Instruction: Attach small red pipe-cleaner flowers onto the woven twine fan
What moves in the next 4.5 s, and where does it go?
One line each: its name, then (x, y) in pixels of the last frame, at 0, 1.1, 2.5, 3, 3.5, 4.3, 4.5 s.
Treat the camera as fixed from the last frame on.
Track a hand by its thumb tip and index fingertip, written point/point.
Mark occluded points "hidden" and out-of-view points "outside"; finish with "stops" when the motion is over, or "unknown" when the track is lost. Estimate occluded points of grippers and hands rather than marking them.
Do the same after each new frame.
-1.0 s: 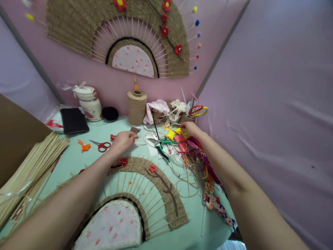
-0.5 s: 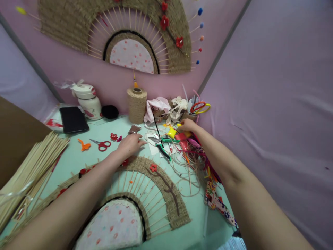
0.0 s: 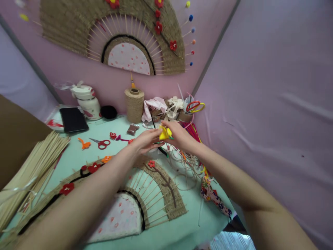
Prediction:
yellow clay packet: (165, 133) (156, 167) (163, 189) (167, 197) (166, 202) (162, 204) (163, 205)
left hand: (164, 129)/(163, 131) (152, 166)/(151, 160) (162, 196)/(160, 211) (167, 206)/(163, 221) (163, 212)/(161, 227) (164, 205)/(165, 192) (163, 205)/(167, 191)
right hand: (167, 137)/(162, 121) (162, 167)/(167, 169) (166, 198)/(170, 205) (169, 209)/(173, 219) (173, 203)/(176, 213) (172, 203)/(169, 205) (169, 205)/(164, 203)

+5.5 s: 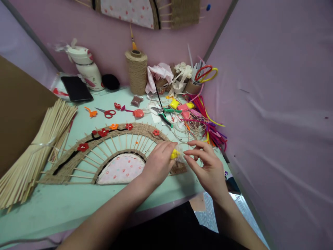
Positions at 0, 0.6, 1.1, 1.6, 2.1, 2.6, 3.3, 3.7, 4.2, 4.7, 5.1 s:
yellow clay packet: (175, 153) (181, 162) (178, 146) (176, 133) stops
small yellow clay ball: hidden hidden (203, 140) (189, 143) (175, 145) (161, 148) (155, 146) (155, 148) (151, 151) (148, 155) (144, 159)
left hand: (172, 156)/(179, 147) (185, 165)/(187, 155) (182, 134)/(184, 129) (190, 142)/(188, 143) (169, 143)/(167, 151) (165, 147)/(165, 144) (156, 143)/(158, 145) (157, 148)/(160, 143) (134, 138)/(156, 132) (128, 138)/(156, 131) (131, 136)/(155, 131)
right hand: (188, 155)/(185, 154) (188, 161)/(185, 161) (204, 141)/(202, 139) (187, 144)/(185, 144) (182, 148)/(181, 149) (173, 149)/(171, 150) (165, 153)/(159, 145) (164, 152)/(159, 140) (142, 190)/(145, 149) (141, 196)/(142, 152) (145, 197)/(146, 148)

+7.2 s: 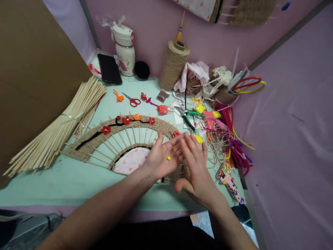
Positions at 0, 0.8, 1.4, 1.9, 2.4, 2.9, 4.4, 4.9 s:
small yellow clay ball: (169, 158) (175, 143) (178, 135) (177, 134) hidden hidden (176, 135) (176, 134)
left hand: (162, 131)/(187, 134) (162, 134)/(185, 137) (139, 128)/(160, 135) (139, 129)/(158, 136) (139, 129)/(157, 135) (140, 130)/(157, 136) (171, 137)/(176, 131) (168, 147)/(174, 137)
right hand: (169, 183)/(177, 141) (170, 160)/(166, 158) (179, 134)/(178, 134) (178, 134)/(177, 133) (177, 137)/(176, 131) (176, 141)/(177, 132) (179, 142)/(179, 132) (180, 142)/(180, 132)

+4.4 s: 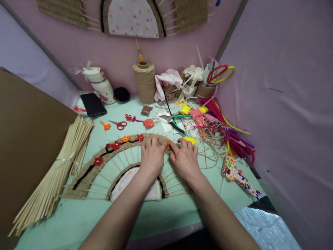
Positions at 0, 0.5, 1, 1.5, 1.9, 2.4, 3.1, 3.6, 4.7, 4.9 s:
left hand: (162, 149)/(167, 141) (161, 160)/(165, 148) (158, 155)/(162, 145) stops
right hand: (172, 150)/(169, 141) (172, 150)/(170, 140) (172, 150)/(170, 141) (171, 150)/(169, 140) (169, 151)/(167, 140) (170, 152)/(167, 142) (173, 154)/(170, 143) (173, 151)/(171, 141) (168, 157)/(167, 144) (170, 153)/(169, 141)

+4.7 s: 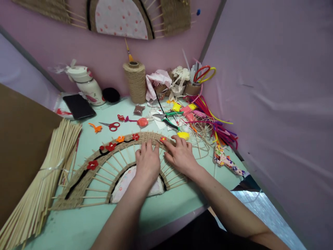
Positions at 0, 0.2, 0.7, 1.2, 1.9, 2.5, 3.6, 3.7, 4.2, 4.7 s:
loose tangled twine: (201, 138) (201, 138) (201, 138) (201, 138) (201, 138) (201, 134) (196, 126) (192, 123) (189, 121) (193, 121)
left hand: (156, 152)/(157, 143) (156, 152)/(158, 143) (157, 152)/(158, 143) (158, 152)/(160, 148) (201, 175)/(198, 178) (198, 175)/(197, 180) (199, 176)/(196, 181) (199, 176)/(196, 181) (201, 179)/(196, 182) (199, 177)/(197, 182)
right hand: (166, 152)/(163, 140) (167, 148)/(165, 137) (165, 150)/(163, 139) (181, 144)/(178, 140) (214, 141)/(211, 142) (200, 147)/(203, 152) (194, 118)/(198, 115) (187, 106)/(188, 108) (167, 90)/(165, 91) (179, 100)/(177, 102)

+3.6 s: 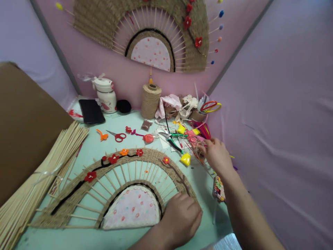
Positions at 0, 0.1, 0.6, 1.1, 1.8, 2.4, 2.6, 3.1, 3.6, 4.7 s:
loose tangled twine: (200, 153) (197, 149) (192, 145) (197, 146) (190, 149) (193, 152) (189, 153) (193, 156) (196, 156) (200, 156)
left hand: (200, 211)/(197, 216) (200, 211)/(197, 216) (202, 214)/(196, 216) (200, 211)/(197, 217) (201, 214)/(196, 218) (203, 215)/(198, 219) (205, 216)/(199, 220) (204, 217)/(198, 219) (204, 216)/(199, 219) (187, 186)/(189, 184)
right hand: (199, 145)/(203, 142) (195, 133)/(195, 134) (177, 113)/(175, 114) (186, 123)/(184, 125) (162, 125)/(162, 128) (185, 119)/(184, 116) (197, 149)/(195, 145) (222, 123)/(224, 123) (193, 184)/(194, 187) (195, 165)/(190, 159)

